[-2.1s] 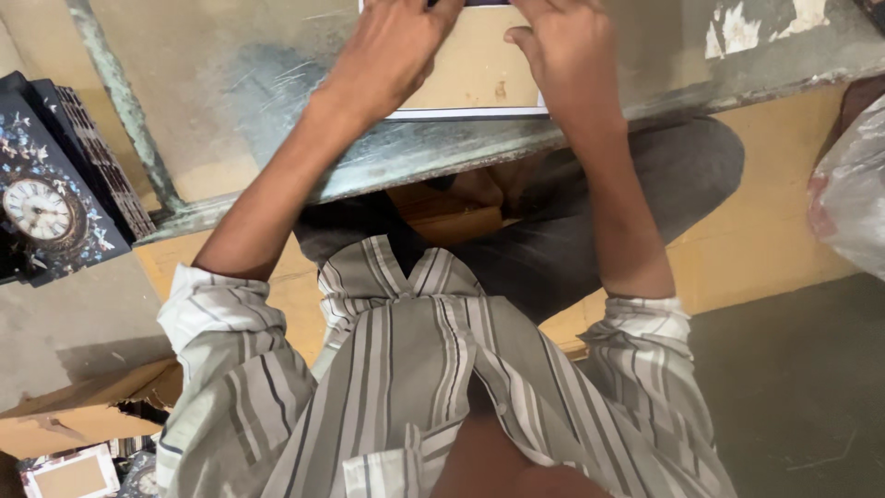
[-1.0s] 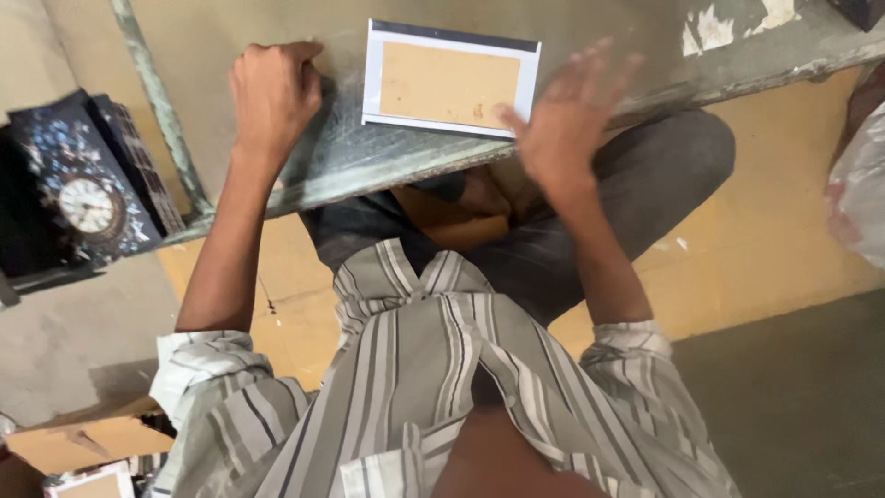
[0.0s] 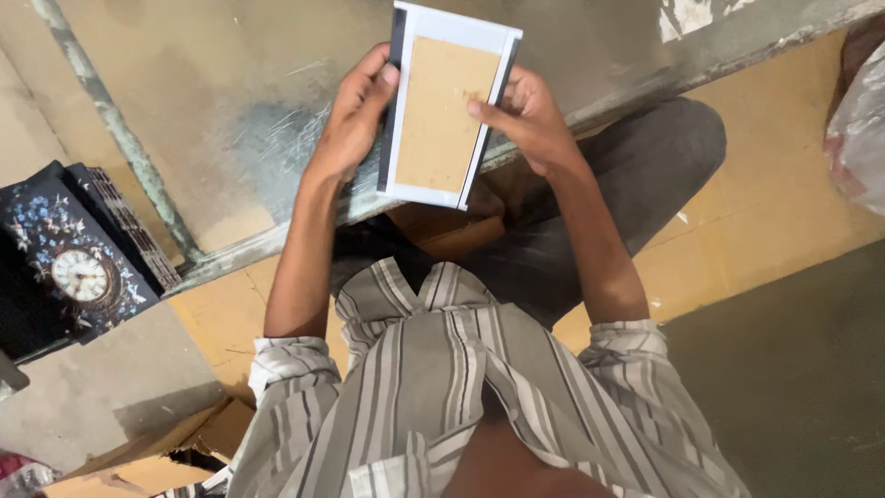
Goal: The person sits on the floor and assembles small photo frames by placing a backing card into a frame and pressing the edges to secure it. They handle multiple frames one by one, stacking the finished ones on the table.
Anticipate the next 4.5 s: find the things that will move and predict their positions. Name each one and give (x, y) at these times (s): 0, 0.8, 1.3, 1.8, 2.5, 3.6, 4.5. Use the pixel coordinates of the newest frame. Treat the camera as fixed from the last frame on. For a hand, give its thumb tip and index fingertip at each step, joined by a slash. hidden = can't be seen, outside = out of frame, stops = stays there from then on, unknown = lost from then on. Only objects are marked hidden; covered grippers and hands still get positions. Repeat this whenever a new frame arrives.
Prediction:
tan board wrapped in dark printed paper: (445, 111) (451, 144) (450, 137) (447, 143) (442, 141) (445, 141) (448, 134)
left hand: (400, 78)/(417, 59) (379, 68)/(415, 98) (388, 71)/(409, 108) (390, 74)/(407, 112) (379, 70)/(394, 115) (460, 58)/(451, 68) (389, 64)/(416, 89)
right hand: (477, 97)/(473, 67) (500, 58)/(480, 81) (512, 51)/(485, 77) (495, 59)/(478, 71) (493, 58)/(485, 72) (480, 67)/(480, 67) (487, 60)/(494, 58)

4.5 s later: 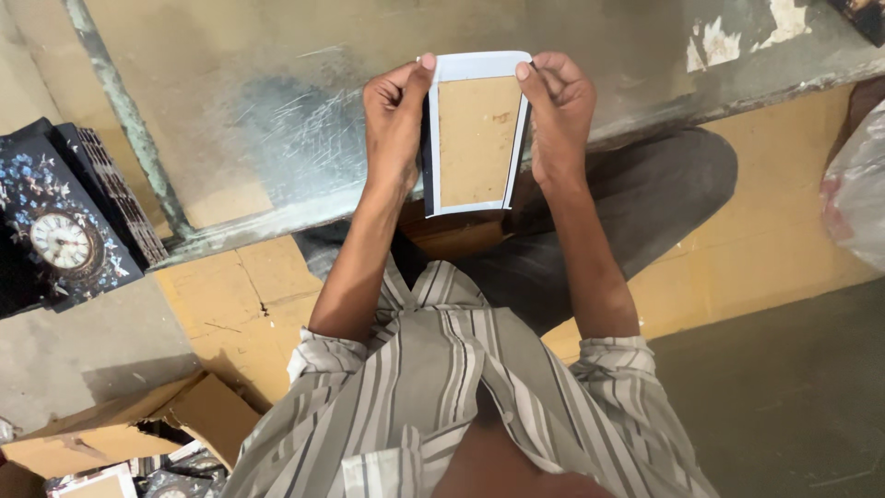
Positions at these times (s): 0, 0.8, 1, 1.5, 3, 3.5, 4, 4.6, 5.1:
tan board wrapped in dark printed paper: (474, 138) (474, 138) (474, 139) (443, 146) (436, 145) (416, 156) (406, 159) (415, 151) (502, 61)
left hand: (426, 60)/(448, 89) (431, 68)/(443, 69) (442, 84)/(449, 78) (417, 77)/(422, 73) unknown
right hand: (523, 69)/(530, 67) (522, 68)/(544, 45) (520, 70)/(543, 46) (490, 87)/(507, 41) (440, 137)/(467, 73) (427, 149)/(508, 65) (409, 193)/(466, 73) (418, 172)/(494, 51) (534, 73)/(543, 32)

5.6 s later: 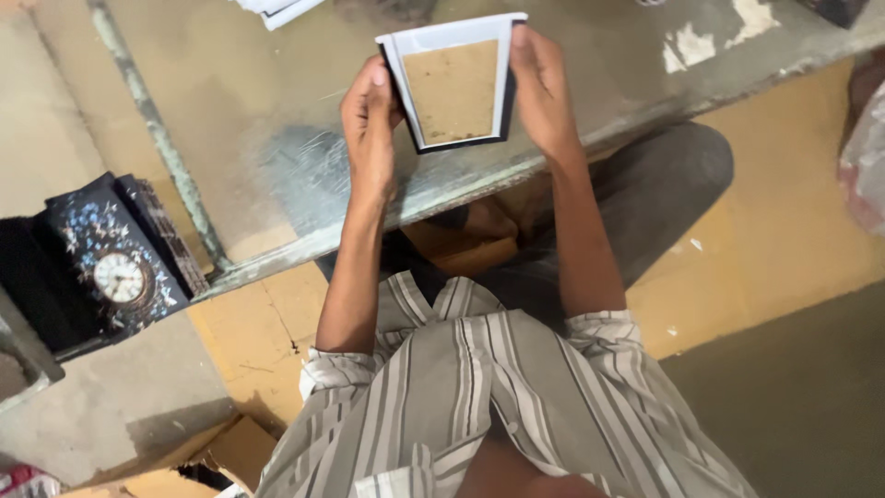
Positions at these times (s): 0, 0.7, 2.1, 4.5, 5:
tan board wrapped in dark printed paper: (454, 90) (443, 105) (433, 137) (393, 166) (395, 152)
left hand: (375, 73)/(406, 65) (392, 65)/(409, 72) (392, 105)/(403, 93) unknown
right hand: (520, 35)/(477, 46) (520, 55)/(504, 70) (477, 79)/(469, 71) (415, 155)/(457, 77) (416, 212)/(433, 110)

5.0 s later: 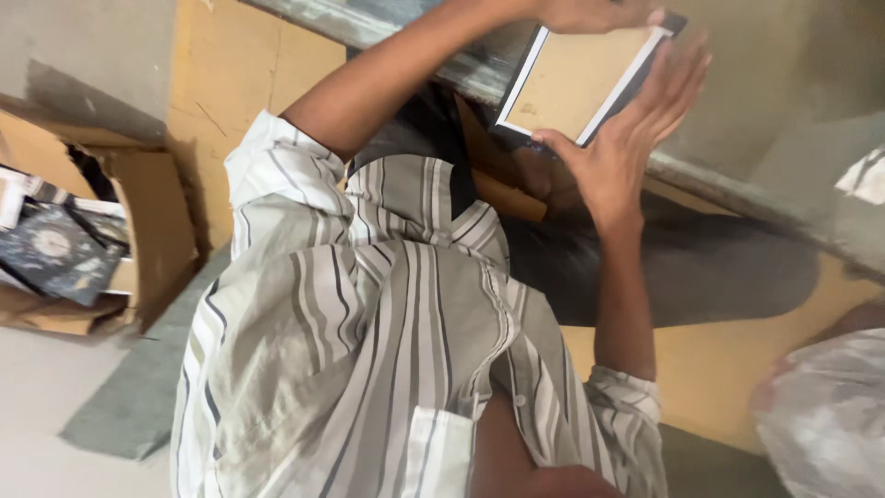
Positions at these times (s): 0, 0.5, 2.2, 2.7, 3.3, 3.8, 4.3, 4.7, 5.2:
tan board wrapped in dark printed paper: (584, 72) outside outside stops
tan board wrapped in dark printed paper: hidden hidden outside outside outside (657, 132) (638, 117) (666, 84) (661, 83)
left hand: (646, 16)/(617, 34) outside outside unknown
right hand: (541, 144)/(667, 66) (642, 110)/(781, 99) (665, 67)/(689, 30) (700, 39)/(724, 7) (739, 84)/outside (697, 136)/(698, 111) (697, 115)/(721, 80) (730, 73)/(745, 46) (670, 101)/(776, 71)

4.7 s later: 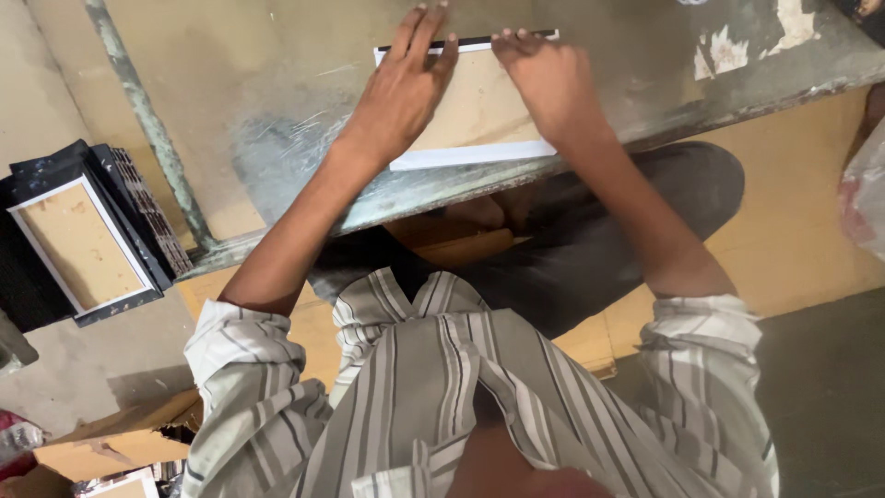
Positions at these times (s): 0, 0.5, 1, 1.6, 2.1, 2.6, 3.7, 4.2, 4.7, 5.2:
tan board wrapped in dark printed paper: (470, 101) (466, 103) (459, 108) (496, 87) (472, 145) (475, 140) (466, 105) (500, 100) (488, 138) (491, 150)
left hand: (431, 79)/(449, 40) (391, 91)/(412, 65) (453, 29)/(422, 40) (437, 65)/(450, 77) (425, 106)/(402, 16) (432, 118)/(469, 85) (441, 57)/(425, 45) (464, 137)/(460, 145) (453, 63)/(475, 87) (452, 62)/(448, 107)
right hand: (509, 61)/(502, 39) (481, 110)/(537, 38) (451, 135)/(534, 22) (510, 123)/(502, 97) (503, 167)/(507, 146) (512, 116)/(514, 81) (474, 141)/(522, 54) (533, 100)/(586, 41) (558, 78)/(527, 89) (558, 78)/(537, 98)

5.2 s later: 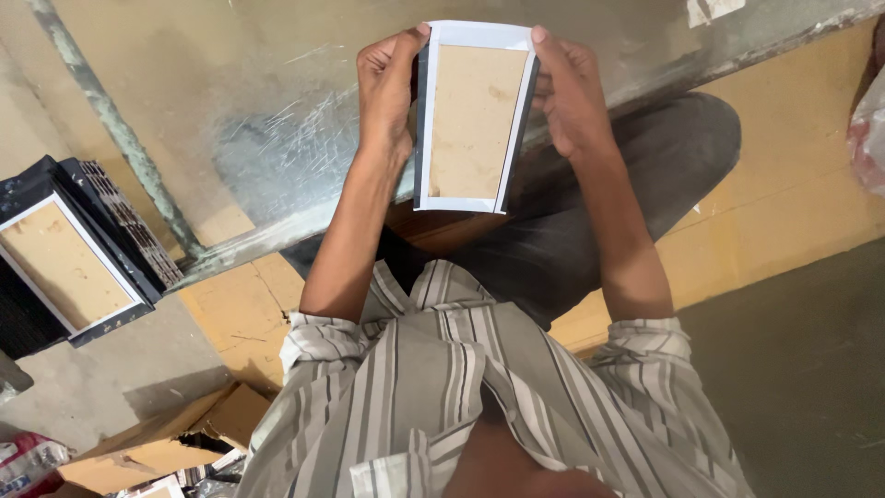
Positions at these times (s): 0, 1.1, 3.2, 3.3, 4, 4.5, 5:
tan board wrapped in dark printed paper: (473, 120) (437, 147) (419, 139) (419, 132) (462, 79) (451, 97) (452, 107)
left hand: (422, 26)/(422, 77) (430, 109)/(438, 60) (451, 26)/(439, 18) (450, 48)/(431, 40) (416, 69)/(426, 42) (383, 20)/(411, 44) (398, 28)/(414, 49)
right hand: (541, 35)/(521, 59) (474, 86)/(483, 76) (415, 174)/(506, 49) (415, 178)/(502, 50) (493, 47)/(486, 33) (522, 7)/(493, 33) (499, 26)/(487, 37)

